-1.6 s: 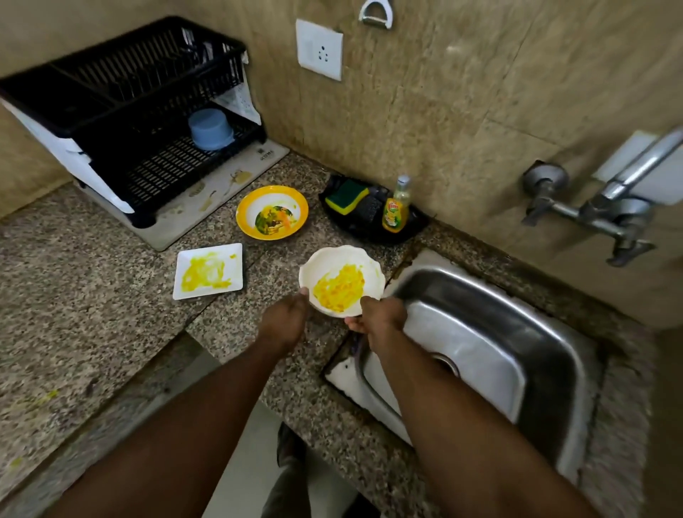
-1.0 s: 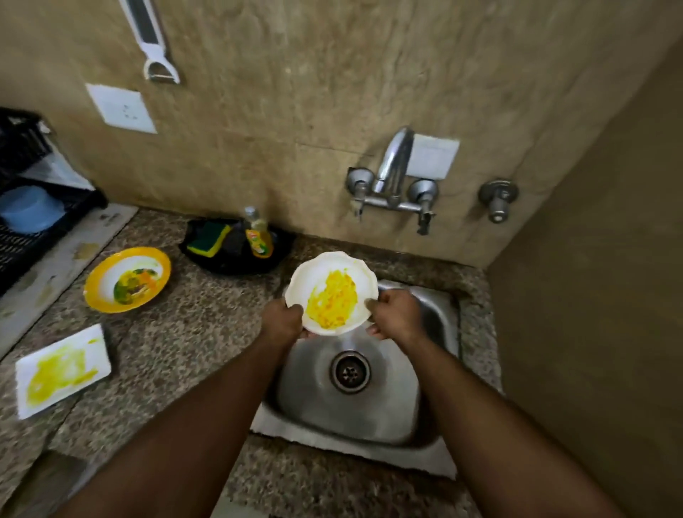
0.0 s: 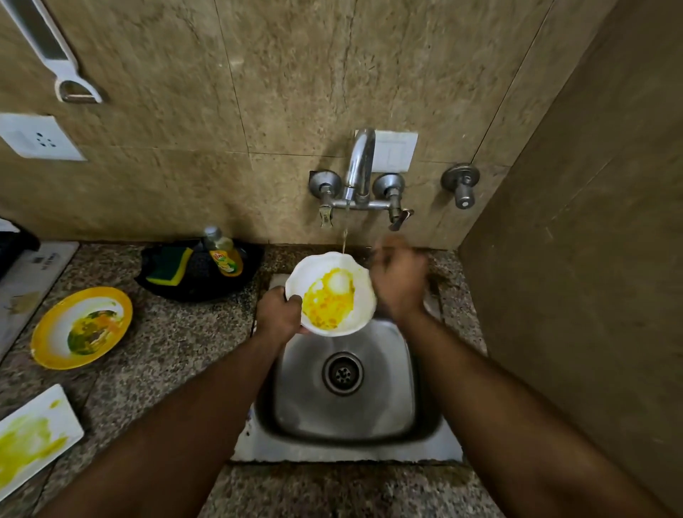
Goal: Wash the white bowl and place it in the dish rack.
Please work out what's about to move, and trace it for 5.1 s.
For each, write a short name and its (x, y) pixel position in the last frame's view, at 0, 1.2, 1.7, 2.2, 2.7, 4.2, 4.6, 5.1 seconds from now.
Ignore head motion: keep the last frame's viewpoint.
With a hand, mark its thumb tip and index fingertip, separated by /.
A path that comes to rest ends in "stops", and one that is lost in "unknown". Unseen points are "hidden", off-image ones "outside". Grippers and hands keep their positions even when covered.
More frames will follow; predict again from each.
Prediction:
white scalloped bowl: (331, 294) (318, 301) (311, 295) (307, 300) (317, 310) (331, 315) (334, 307) (335, 311)
left hand: (297, 299)/(299, 298) (291, 303)/(287, 303) (297, 300)/(289, 283) (284, 319)/(288, 296) (304, 326)/(288, 303) (309, 327)/(309, 296) (307, 318)/(310, 293) (307, 319)/(310, 294)
right hand: (379, 248)/(380, 244) (347, 323)/(344, 287) (340, 320)/(329, 294) (346, 325)/(327, 292) (347, 342)/(329, 311) (361, 353)/(334, 298) (347, 357)/(338, 303) (361, 359)/(331, 311)

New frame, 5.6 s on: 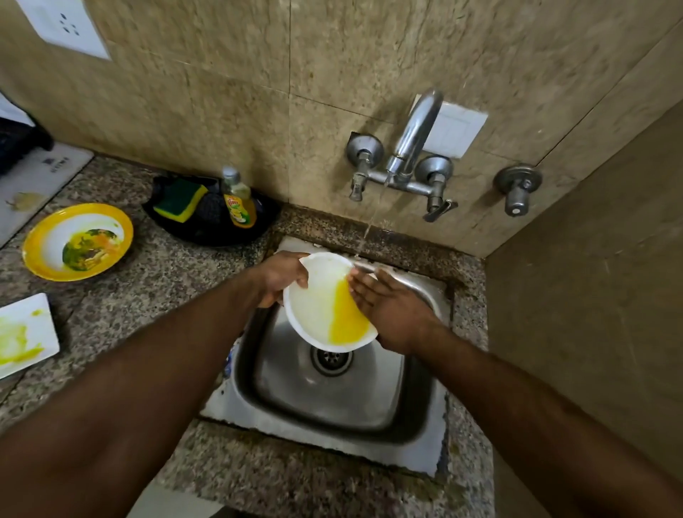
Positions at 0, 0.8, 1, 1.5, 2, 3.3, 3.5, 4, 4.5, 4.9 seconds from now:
white scalloped bowl: (330, 302) (338, 297) (329, 299) (334, 312) (344, 290) (334, 293) (341, 288) (347, 276) (350, 271) (344, 266)
left hand: (306, 287)/(325, 270) (310, 309)/(316, 284) (296, 299)/(308, 271) (303, 305)/(316, 286) (330, 280)/(324, 269) (319, 254)/(316, 260) (306, 288)/(312, 277) (321, 252)/(322, 249) (325, 243)/(323, 249) (318, 237)/(315, 235)
right hand: (376, 328)/(352, 285) (386, 315)/(353, 270) (379, 319)/(355, 284) (352, 278)/(352, 274) (375, 275)/(380, 266) (361, 312)/(344, 312) (377, 290)/(372, 285) (365, 234)/(388, 252) (321, 291)/(350, 254) (340, 287)/(367, 264)

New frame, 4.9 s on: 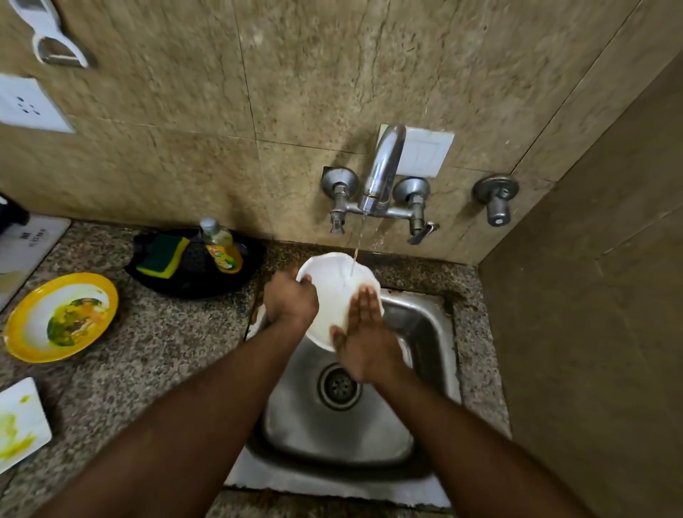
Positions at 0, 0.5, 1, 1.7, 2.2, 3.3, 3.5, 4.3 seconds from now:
white scalloped bowl: (337, 300) (334, 298) (349, 291) (341, 305) (380, 300) (332, 295) (329, 307) (349, 315)
left hand: (306, 275)/(303, 273) (299, 273)/(295, 270) (314, 265)/(309, 264) (310, 300)/(309, 293) (343, 290)/(348, 296) (298, 301)/(300, 283) (296, 297)/(297, 289) (328, 283)/(331, 301)
right hand: (336, 324)/(361, 294) (402, 249)/(405, 257) (427, 209)/(426, 226) (313, 322)/(330, 288) (335, 322)/(348, 279) (370, 360)/(344, 318) (368, 320)/(363, 301) (371, 310)/(371, 282)

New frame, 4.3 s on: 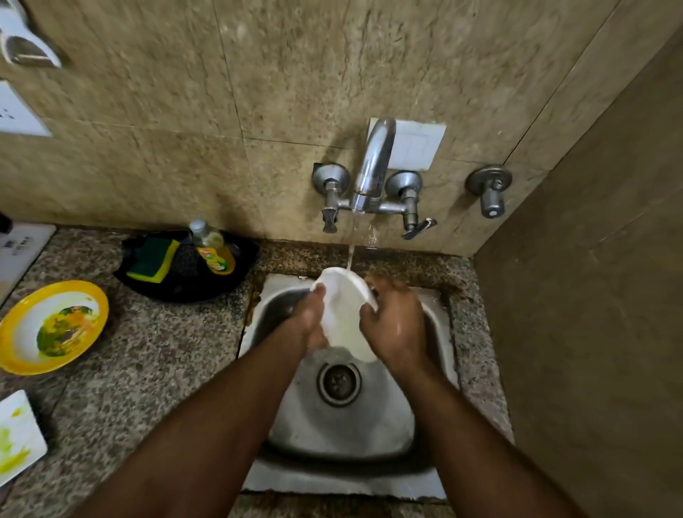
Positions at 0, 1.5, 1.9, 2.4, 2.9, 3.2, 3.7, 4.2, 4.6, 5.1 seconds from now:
white scalloped bowl: (346, 314) (349, 322) (334, 333) (343, 317) (334, 320) (333, 323) (332, 333) (332, 337) (329, 332) (335, 320)
left hand: (323, 282)/(327, 300) (345, 309)/(349, 295) (341, 322)/(349, 300) (349, 330)/(355, 302) (338, 330)/(345, 307) (337, 345)/(341, 318) (341, 345)/(342, 308) (345, 338)/(346, 307) (336, 331)/(337, 305) (340, 306)/(332, 297)
right hand: (367, 309)/(366, 280) (350, 270)/(356, 270) (337, 292)/(329, 270) (365, 259)/(358, 278) (347, 265)/(341, 261) (355, 269)/(348, 277) (359, 281)/(354, 290) (342, 272)/(342, 283) (357, 285)/(351, 289) (365, 270)/(356, 281)

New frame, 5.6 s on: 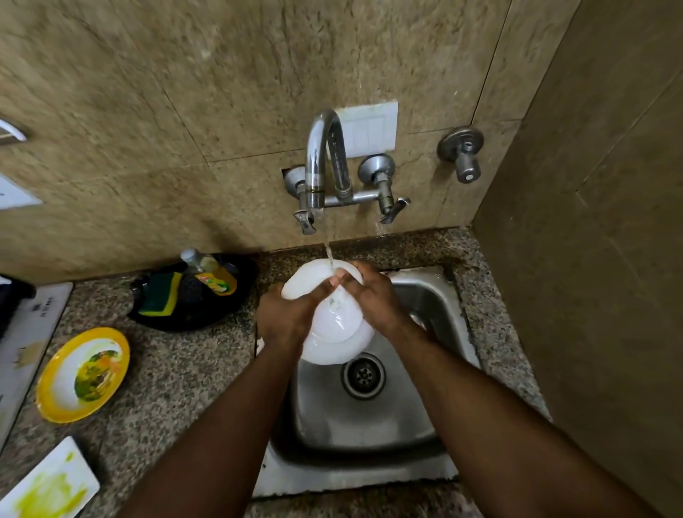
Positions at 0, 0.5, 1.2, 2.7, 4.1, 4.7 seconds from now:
white scalloped bowl: (330, 313) (342, 316) (335, 309) (353, 307) (327, 349) (330, 337)
left hand: (335, 272)/(305, 283) (329, 282)/(321, 292) (304, 278)/(299, 288) (320, 273)/(347, 281) (295, 316)/(311, 339) (300, 362)/(293, 334)
right hand: (342, 268)/(344, 263) (338, 270)/(353, 270) (338, 290)/(357, 272) (350, 249)/(360, 251) (346, 380)/(337, 358) (374, 346)/(366, 324)

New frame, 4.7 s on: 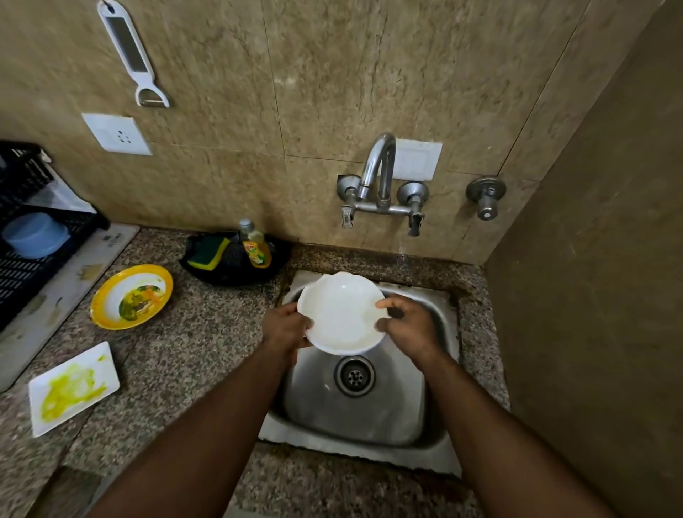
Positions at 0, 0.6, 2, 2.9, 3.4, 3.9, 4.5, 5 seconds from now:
white scalloped bowl: (343, 313) (347, 301) (333, 275) (261, 318) (33, 280) outside outside outside
left hand: (313, 326)/(312, 305) (313, 313)/(310, 301) (316, 294)/(310, 289) (237, 340)/(240, 313) (27, 314)/(15, 307) outside outside outside
right hand: (376, 328)/(375, 310) (391, 296)/(382, 281) (388, 259)/(374, 231) (294, 296)/(295, 295) (84, 279)/(98, 276) outside/(13, 267) outside/(15, 285) outside/(8, 286)

